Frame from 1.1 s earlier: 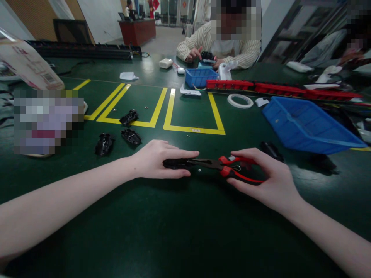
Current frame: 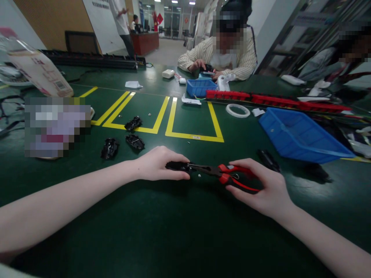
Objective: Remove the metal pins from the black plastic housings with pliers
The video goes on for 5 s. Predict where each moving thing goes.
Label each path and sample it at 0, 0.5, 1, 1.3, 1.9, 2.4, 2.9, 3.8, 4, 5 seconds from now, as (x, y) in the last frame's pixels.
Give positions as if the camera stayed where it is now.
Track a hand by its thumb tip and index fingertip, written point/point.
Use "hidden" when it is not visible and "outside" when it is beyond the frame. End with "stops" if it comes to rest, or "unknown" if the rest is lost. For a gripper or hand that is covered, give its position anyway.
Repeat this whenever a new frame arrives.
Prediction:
red and black needle-nose pliers: (224, 174) (223, 175) (223, 173) (224, 174) (224, 172) (223, 171) (227, 170) (228, 167) (229, 169) (225, 169)
black plastic housing: (178, 167) (178, 168) (179, 166) (179, 167) (177, 164) (179, 165) (178, 163) (178, 162) (180, 165) (179, 159)
left hand: (188, 177)/(191, 167) (188, 181)/(192, 168) (188, 179)/(193, 165) (190, 177)/(195, 169) (188, 175)/(196, 164) (189, 178)/(196, 164) (187, 175)/(192, 168) (187, 175)/(192, 163) (187, 177)/(192, 167) (187, 172)/(195, 149)
right hand: (228, 184)/(229, 165) (229, 184)/(229, 164) (228, 182)/(228, 165) (230, 185)/(231, 164) (229, 180)/(231, 161) (227, 181)/(232, 160) (233, 177)/(237, 158) (233, 176)/(238, 155) (232, 176)/(238, 155) (230, 178)/(230, 157)

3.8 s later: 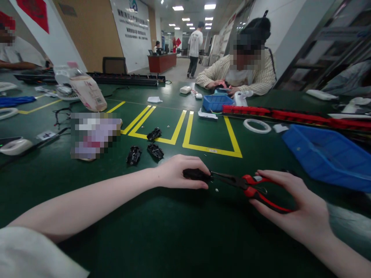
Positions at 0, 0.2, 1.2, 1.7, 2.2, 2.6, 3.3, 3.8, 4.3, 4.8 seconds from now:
left hand: (206, 189)/(210, 178) (206, 191)/(210, 182) (206, 187)/(214, 164) (205, 188)/(214, 165) (206, 187)/(215, 167) (206, 186)/(215, 172) (207, 184)/(220, 170) (206, 182)/(217, 173) (207, 183)/(219, 172) (208, 184)/(216, 168)
right hand: (255, 197)/(259, 174) (254, 197)/(259, 175) (251, 198)/(251, 176) (248, 200)/(250, 178) (250, 201)/(250, 179) (250, 199)/(250, 179) (249, 197)/(248, 179) (249, 198)/(248, 179) (250, 197)/(250, 181) (250, 200)/(245, 180)

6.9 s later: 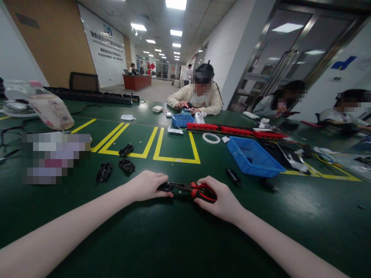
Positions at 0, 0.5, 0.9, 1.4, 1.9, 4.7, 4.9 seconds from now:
red and black needle-nose pliers: (195, 189) (194, 190) (194, 189) (194, 188) (195, 188) (200, 178) (198, 179)
right hand: (196, 199)/(196, 186) (196, 200)/(195, 185) (196, 198)/(196, 185) (196, 197)/(196, 182) (197, 196)/(197, 185) (199, 186)/(201, 172) (198, 187)/(200, 172)

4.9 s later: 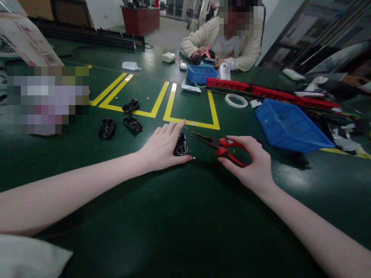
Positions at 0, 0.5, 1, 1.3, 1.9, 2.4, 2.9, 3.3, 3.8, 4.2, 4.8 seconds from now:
red and black needle-nose pliers: (222, 147) (217, 152) (213, 156) (212, 155) (212, 155) (212, 155) (213, 155) (211, 157) stops
black plastic housing: (181, 145) (178, 148) (178, 151) (178, 151) (178, 152) (178, 151) (180, 151) (181, 152) stops
left hand: (192, 156)/(186, 120) (183, 152)/(180, 140) (185, 159)/(182, 146) (186, 160)/(183, 148) (184, 158)/(185, 148) (183, 158)/(185, 146) (185, 157)/(188, 145) (187, 162)/(188, 147) (189, 164)/(184, 152) (190, 166)/(181, 154) (191, 166)/(179, 157)
right hand: (220, 156)/(225, 139) (217, 161)/(221, 141) (214, 165)/(215, 145) (214, 164)/(214, 147) (213, 164)/(214, 147) (214, 164)/(215, 147) (214, 164)/(216, 148) (214, 165)/(214, 149) stops

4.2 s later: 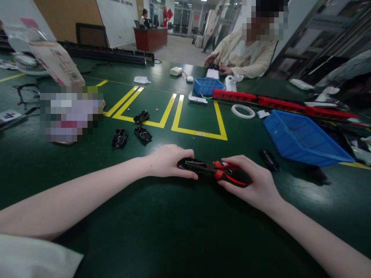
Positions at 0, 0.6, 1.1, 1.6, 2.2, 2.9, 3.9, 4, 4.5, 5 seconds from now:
red and black needle-nose pliers: (219, 171) (218, 171) (219, 171) (221, 168) (227, 163) (226, 163) (221, 166) (220, 166) (226, 163) (222, 167)
black plastic housing: (188, 164) (189, 166) (189, 165) (188, 159) (197, 154) (187, 153) (185, 159) stops
left hand: (198, 178)/(188, 165) (200, 178)/(187, 168) (199, 176)/(187, 167) (201, 173)/(199, 160) (202, 153)/(208, 148) (197, 163)/(200, 143) (191, 165)/(197, 146) (193, 167)/(195, 151) (199, 165)/(187, 157) (198, 170)/(189, 162)
right hand: (221, 180)/(220, 162) (220, 179)/(220, 162) (221, 180)/(221, 162) (222, 177)/(223, 161) (226, 173)/(228, 158) (226, 173)/(229, 158) (224, 176)/(225, 160) (223, 176)/(224, 160) (226, 172)/(228, 155) (224, 176)/(224, 160)

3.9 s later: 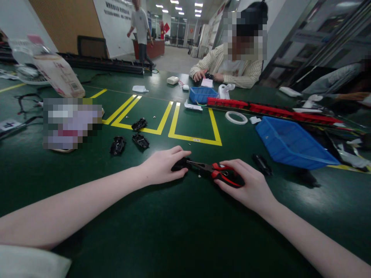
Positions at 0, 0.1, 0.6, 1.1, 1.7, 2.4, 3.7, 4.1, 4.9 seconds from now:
left hand: (187, 171)/(192, 152) (188, 173)/(190, 156) (194, 170)/(183, 163) (193, 175)/(185, 167) (193, 177)/(185, 170) (193, 177)/(188, 167) (192, 177)/(190, 166) (192, 179)/(189, 168) (192, 182)/(189, 168)

